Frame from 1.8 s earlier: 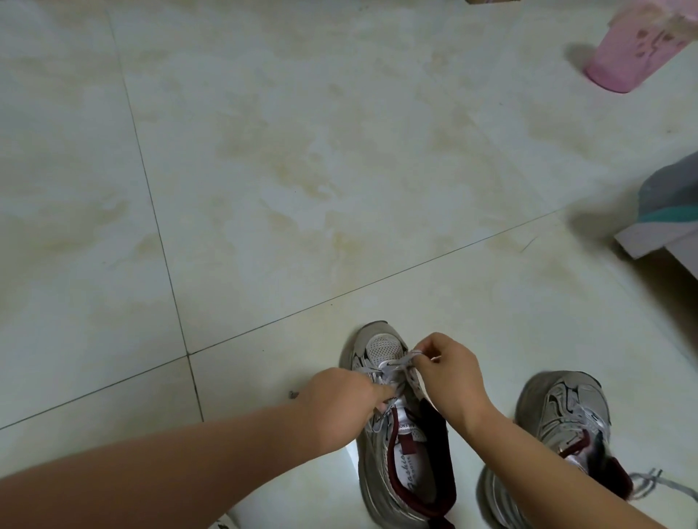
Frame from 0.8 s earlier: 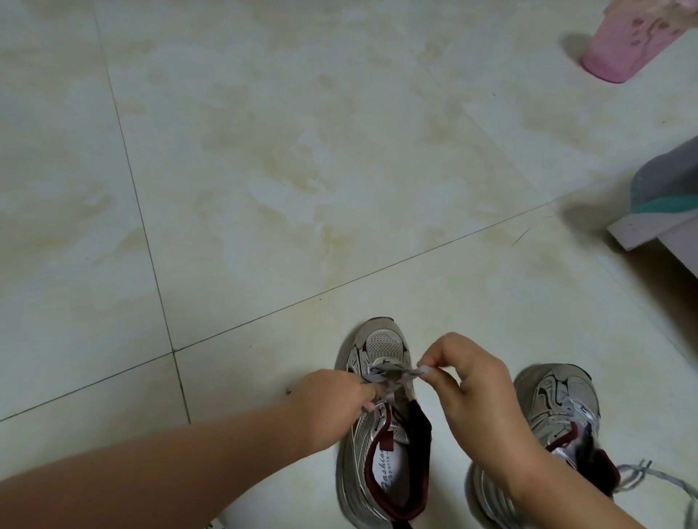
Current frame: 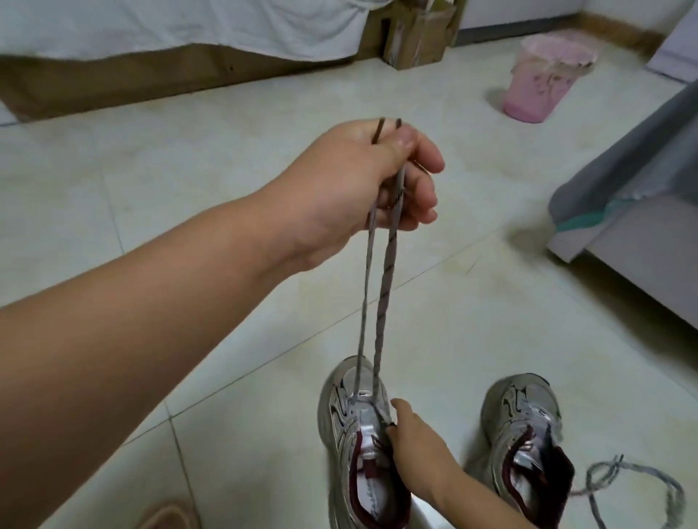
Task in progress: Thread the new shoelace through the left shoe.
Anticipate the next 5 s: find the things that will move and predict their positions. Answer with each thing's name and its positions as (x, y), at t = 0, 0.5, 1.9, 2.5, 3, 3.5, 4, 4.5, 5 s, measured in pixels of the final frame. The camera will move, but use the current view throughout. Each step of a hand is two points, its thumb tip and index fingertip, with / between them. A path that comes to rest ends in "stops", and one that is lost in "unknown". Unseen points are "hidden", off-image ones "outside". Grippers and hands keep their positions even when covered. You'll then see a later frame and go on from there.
silver sneaker with maroon lining: (364, 447) (368, 431) (368, 431) (370, 432) (370, 432) (373, 435) (372, 437) stops
gray patterned shoelace: (376, 278) (401, 267) (364, 385) (379, 392) (379, 396) (377, 396) (380, 400) (342, 381) (372, 397)
left hand: (407, 132)/(437, 169) (454, 122)/(492, 152) (198, 275)/(201, 290) (370, 400)/(376, 395) (376, 396)/(383, 382) (375, 391)/(374, 386) (365, 396)/(373, 409) (303, 292)/(302, 297) (365, 388)/(356, 393)
right hand: (389, 419)/(387, 400) (385, 309)/(365, 294) (554, 297)/(539, 299) (401, 391)/(399, 396) (395, 394)/(391, 398) (385, 391)/(384, 394) (374, 413)/(389, 382) (371, 424)/(388, 399) (373, 419)/(390, 397)

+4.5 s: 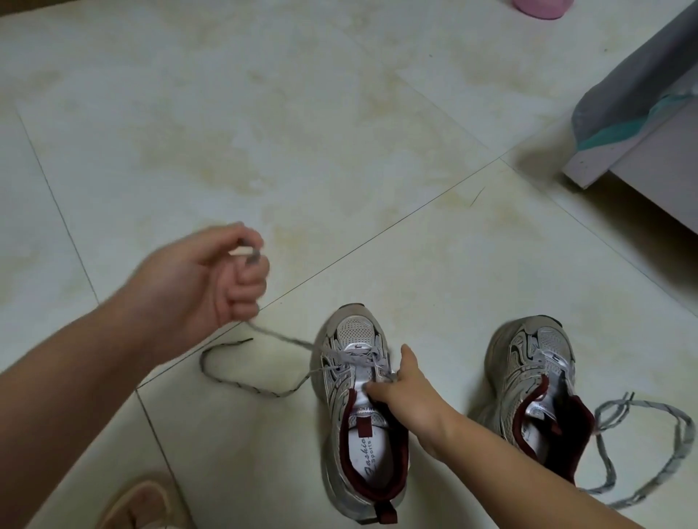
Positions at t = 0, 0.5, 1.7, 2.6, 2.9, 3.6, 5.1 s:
silver sneaker with maroon lining: (360, 412) (365, 416) (355, 415) (356, 426) (357, 425) stops
gray patterned shoelace: (322, 353) (364, 359) (349, 361) (358, 371) (370, 367) (373, 369) (377, 370)
left hand: (262, 242)/(261, 249) (355, 349)/(346, 355) (362, 376)/(333, 363) (368, 392)/(342, 381) (372, 380)/(365, 367) (373, 378)/(361, 379) (359, 387)/(356, 385)
right hand: (363, 388)/(383, 358) (366, 383)/(385, 355) (367, 354)/(377, 345) (386, 355)/(394, 354) (380, 367)/(383, 368) (385, 363)/(392, 368) (386, 358)/(385, 350)

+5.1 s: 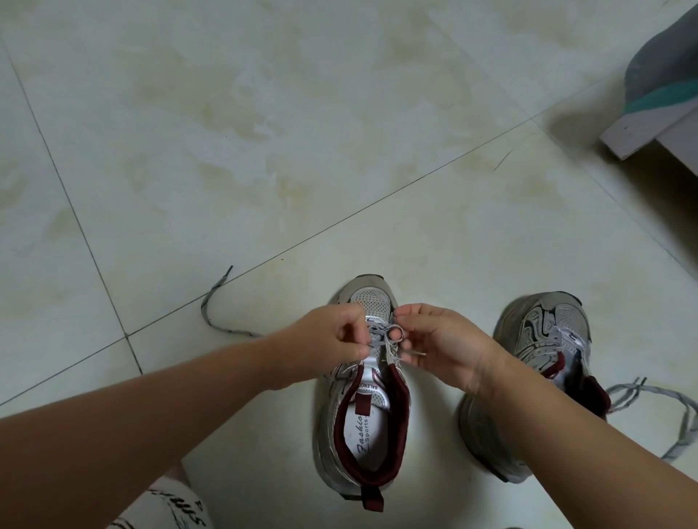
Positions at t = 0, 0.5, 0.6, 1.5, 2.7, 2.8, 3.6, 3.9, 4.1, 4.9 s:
gray patterned shoelace: (382, 335) (385, 330) (389, 328) (389, 329) (372, 333) (369, 334) (358, 336) (351, 329) (354, 317) (351, 330)
left hand: (361, 351)/(358, 348) (373, 342)/(371, 350) (372, 346)/(367, 346) (377, 350)/(376, 359) (364, 356)/(359, 362) (362, 355)/(358, 361) (346, 338)/(347, 328) (357, 323)/(354, 324) (335, 295)/(317, 310) (326, 318)/(321, 314)
right hand: (391, 323)/(391, 315) (390, 331)/(392, 313) (392, 340)/(396, 325) (397, 329)/(402, 343) (390, 340)/(394, 328) (387, 341)/(385, 325) (395, 354)/(368, 345) (354, 322)/(354, 312) (384, 272)/(387, 288) (387, 306)/(401, 257)

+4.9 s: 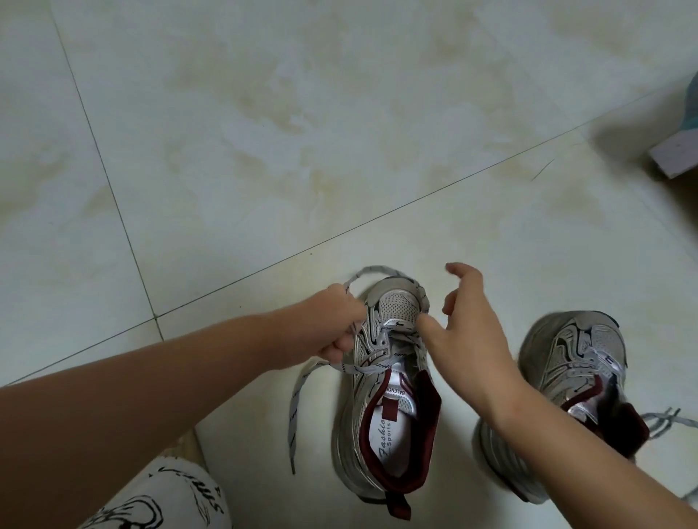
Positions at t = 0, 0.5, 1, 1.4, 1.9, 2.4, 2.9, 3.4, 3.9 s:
silver sneaker with maroon lining: (389, 395) (388, 395) (388, 395) (388, 395) (388, 394) (388, 392) (393, 393) (416, 366) (419, 370)
gray patterned shoelace: (382, 333) (380, 330) (380, 332) (380, 333) (386, 330) (381, 332) (387, 329) (433, 325) (444, 322)
left hand: (357, 318)/(353, 315) (376, 329)/(356, 324) (372, 324)/(361, 333) (364, 327)/(366, 336) (381, 326)/(366, 327) (382, 338)/(376, 339) (388, 358)/(370, 347) (388, 353)/(367, 351) (437, 343)/(426, 334)
right hand: (421, 312)/(438, 264) (394, 341)/(390, 343) (392, 342)/(385, 342) (391, 346)/(384, 346) (389, 345)/(381, 351) (383, 344)/(376, 349) (401, 334)/(400, 332) (507, 265)/(509, 271) (451, 332)/(473, 353)

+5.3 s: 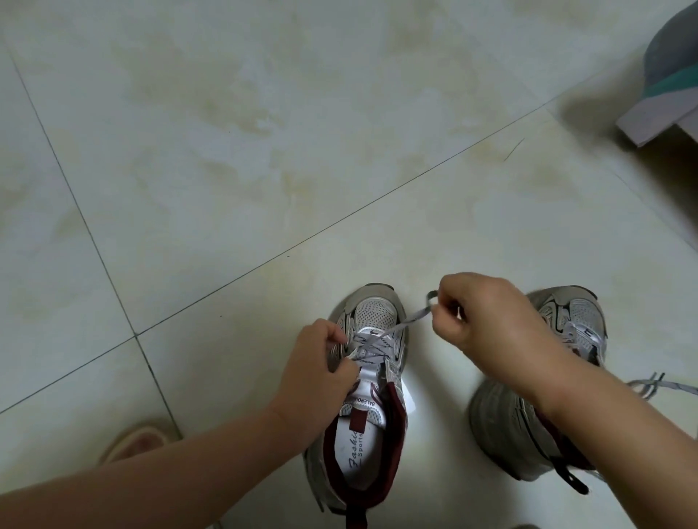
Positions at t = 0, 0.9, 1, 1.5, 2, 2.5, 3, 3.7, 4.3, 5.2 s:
gray patterned shoelace: (384, 335) (365, 360) (366, 359) (363, 360) (356, 357) (372, 330) (404, 279) (402, 318) (395, 323) (370, 347)
left hand: (345, 362)/(350, 344) (352, 355)/(347, 355) (353, 355)/(349, 359) (331, 364)/(325, 381) (404, 316)/(395, 345) (383, 269)/(388, 298) (362, 272)/(357, 260) (380, 367)/(380, 363) (383, 357)/(384, 353) (308, 263)/(316, 272)
right hand: (429, 304)/(443, 316) (375, 355)/(389, 371) (376, 349)/(386, 366) (384, 353)/(401, 371) (418, 327)/(419, 326) (418, 363)/(418, 376) (434, 341)/(444, 336) (413, 346)/(433, 340) (410, 343)/(432, 341) (378, 368)/(397, 341)

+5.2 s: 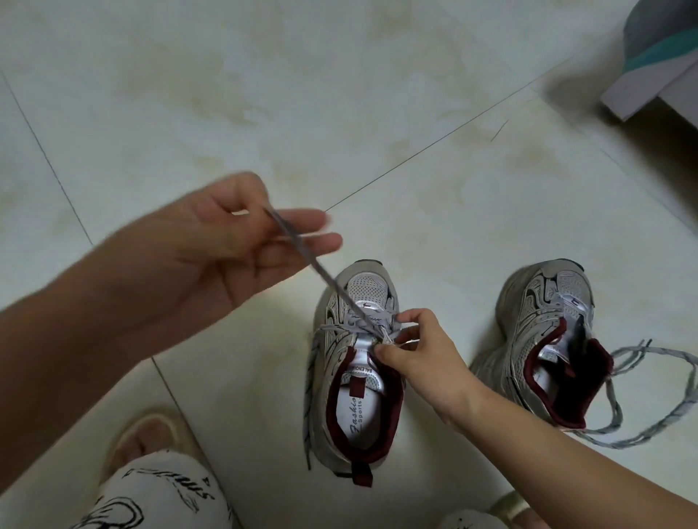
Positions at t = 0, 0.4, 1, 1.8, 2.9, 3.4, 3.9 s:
silver sneaker with maroon lining: (358, 371) (351, 374) (343, 383) (345, 385) (333, 387) (339, 383) (342, 382)
gray patterned shoelace: (354, 309) (362, 321) (355, 328) (359, 324) (353, 317) (351, 313) (348, 313)
left hand: (292, 232)/(300, 240) (348, 322)/(349, 328) (355, 318)/(342, 334) (318, 347)/(323, 336) (328, 330)/(320, 333) (331, 324)/(330, 325) (345, 338)/(338, 336)
right hand: (372, 344)/(390, 318) (378, 331)/(386, 329) (365, 340)/(377, 329) (429, 294)/(419, 306) (373, 291)/(389, 255) (359, 342)/(347, 338) (351, 339)/(345, 342)

